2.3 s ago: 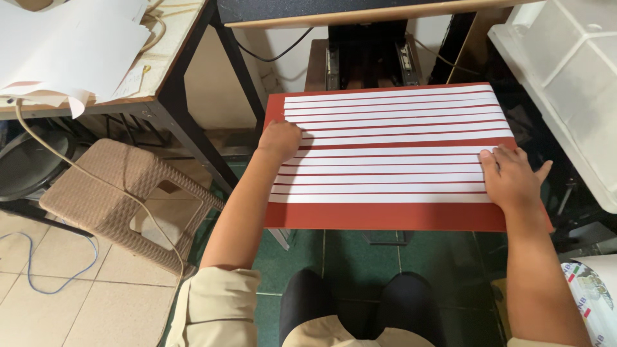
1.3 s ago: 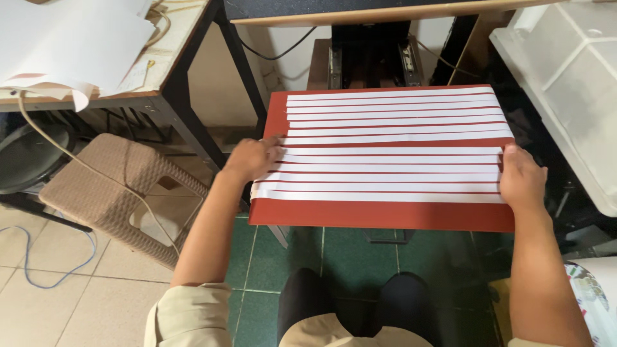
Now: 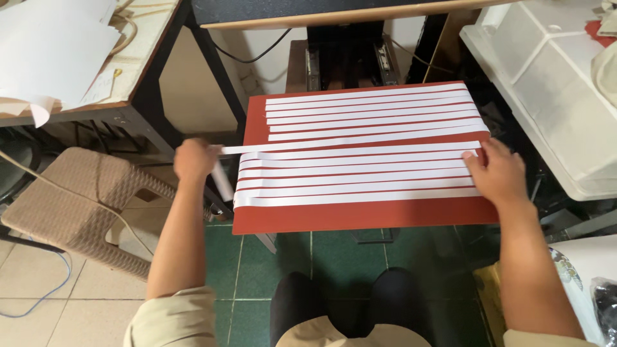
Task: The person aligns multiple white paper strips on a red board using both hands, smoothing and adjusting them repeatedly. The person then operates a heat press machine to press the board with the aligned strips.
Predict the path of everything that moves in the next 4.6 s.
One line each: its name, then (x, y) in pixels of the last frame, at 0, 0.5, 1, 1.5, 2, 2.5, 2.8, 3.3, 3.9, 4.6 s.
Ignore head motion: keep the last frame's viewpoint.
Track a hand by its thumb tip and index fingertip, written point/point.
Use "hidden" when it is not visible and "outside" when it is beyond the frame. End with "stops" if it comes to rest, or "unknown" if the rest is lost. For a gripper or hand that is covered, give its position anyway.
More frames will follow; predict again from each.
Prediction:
left hand: (223, 148)/(212, 151) (277, 156)/(285, 136) (228, 141)/(224, 131) (255, 143)/(240, 145) (251, 142)/(242, 147) (236, 146)/(230, 149) (231, 148)/(228, 152) (222, 154)/(222, 157) (219, 162)/(221, 164) (209, 180)/(211, 180)
right hand: (465, 156)/(482, 142) (439, 143)/(455, 131) (405, 147)/(418, 133) (426, 145)/(442, 131) (443, 146)/(458, 134) (447, 158)/(457, 145) (449, 158)/(460, 147) (452, 153)/(464, 137) (448, 161)/(468, 139) (445, 164)/(473, 126)

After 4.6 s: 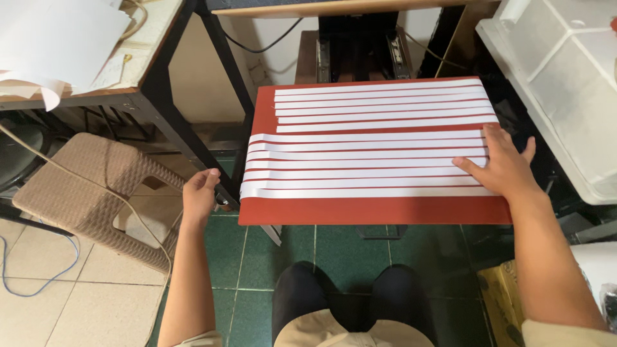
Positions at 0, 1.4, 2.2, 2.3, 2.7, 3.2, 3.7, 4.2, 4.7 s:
left hand: (215, 170)/(217, 170) (266, 126)/(268, 119) (260, 126)/(262, 115) (262, 130)/(267, 116) (299, 136)/(291, 120) (240, 116)/(240, 115) (255, 141)/(252, 140) (251, 142)/(249, 141) (260, 129)/(257, 132)
right hand: (455, 161)/(487, 123) (474, 164)/(483, 153) (473, 166)/(482, 154) (467, 167)/(480, 154) (434, 151)/(446, 133) (464, 143)/(477, 131) (450, 162)/(463, 142) (457, 158)/(471, 142) (467, 154)/(479, 139)

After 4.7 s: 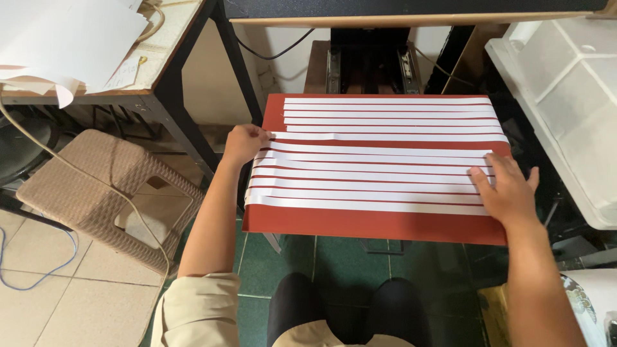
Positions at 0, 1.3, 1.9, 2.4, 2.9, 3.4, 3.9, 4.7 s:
left hand: (268, 135)/(264, 137) (274, 134)/(270, 133) (268, 133)/(271, 134) (284, 136)/(277, 135) (254, 133)/(249, 135) (260, 142)/(259, 147) (258, 142)/(255, 146) (282, 168)/(282, 158)
right hand: (473, 172)/(486, 157) (487, 161)/(491, 152) (475, 139)/(479, 142) (489, 145)/(493, 155) (495, 143)/(492, 143) (476, 152)/(521, 139) (467, 154)/(509, 148) (491, 154)/(498, 157)

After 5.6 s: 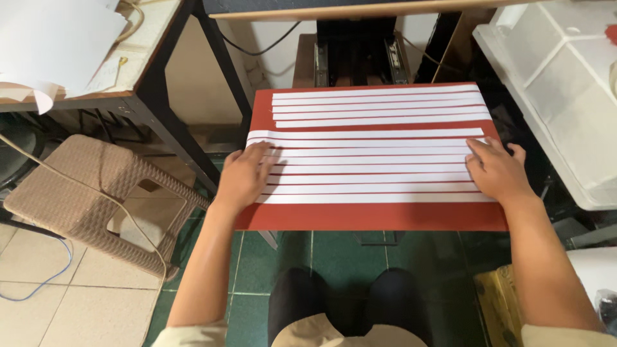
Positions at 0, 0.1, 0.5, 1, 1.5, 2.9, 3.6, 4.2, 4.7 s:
white paper strip: (382, 120) (382, 120) (382, 120) (382, 120) (382, 121) (369, 125) stops
left hand: (270, 160)/(266, 145) (257, 161)/(254, 144) (197, 224)/(202, 220) (263, 155)/(261, 148) (285, 119)/(285, 121) (318, 132)/(307, 115) (339, 142)/(336, 123) (323, 142)/(315, 123) (309, 138)/(304, 119)
right hand: (472, 158)/(470, 142) (474, 156)/(472, 141) (478, 154)/(479, 142) (438, 157)/(444, 139) (441, 174)/(451, 160) (383, 140)/(394, 127) (385, 142)/(402, 128) (398, 139)/(416, 127) (398, 139)/(413, 126)

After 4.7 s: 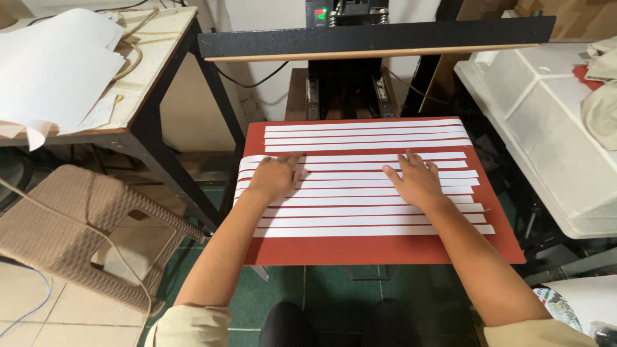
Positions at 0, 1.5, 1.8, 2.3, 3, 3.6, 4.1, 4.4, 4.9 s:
left hand: (301, 169)/(296, 150) (265, 146)/(265, 144) (269, 145)/(265, 144) (271, 136)/(268, 137) (351, 170)/(359, 135) (311, 162)/(302, 134) (314, 165)/(301, 142) (318, 166)/(304, 142) (322, 157)/(303, 142)
right hand: (387, 169)/(401, 157) (441, 142)/(453, 141) (429, 143)/(440, 140) (413, 157)/(425, 143) (384, 163)/(380, 142) (411, 160)/(419, 144) (401, 157)/(416, 146) stops

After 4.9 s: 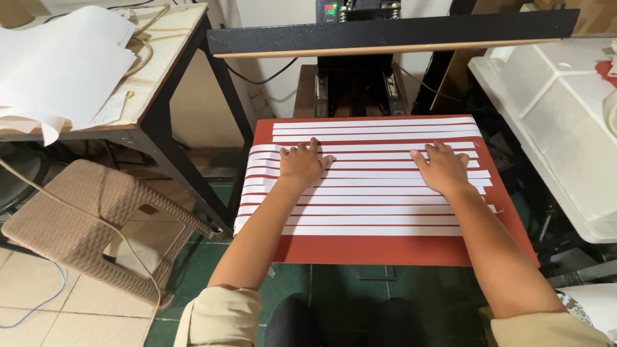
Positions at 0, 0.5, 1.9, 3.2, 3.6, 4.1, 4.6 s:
left hand: (330, 154)/(311, 139) (286, 131)/(284, 133) (274, 128)/(269, 118) (311, 151)/(298, 135) (251, 133)/(253, 124) (278, 132)/(268, 134) (262, 129)/(257, 129)
right hand: (414, 153)/(427, 148) (413, 155)/(426, 149) (430, 148)/(437, 132) (411, 145)/(423, 137) (416, 143)/(424, 137) (418, 144)/(429, 140) (418, 146)/(431, 137)

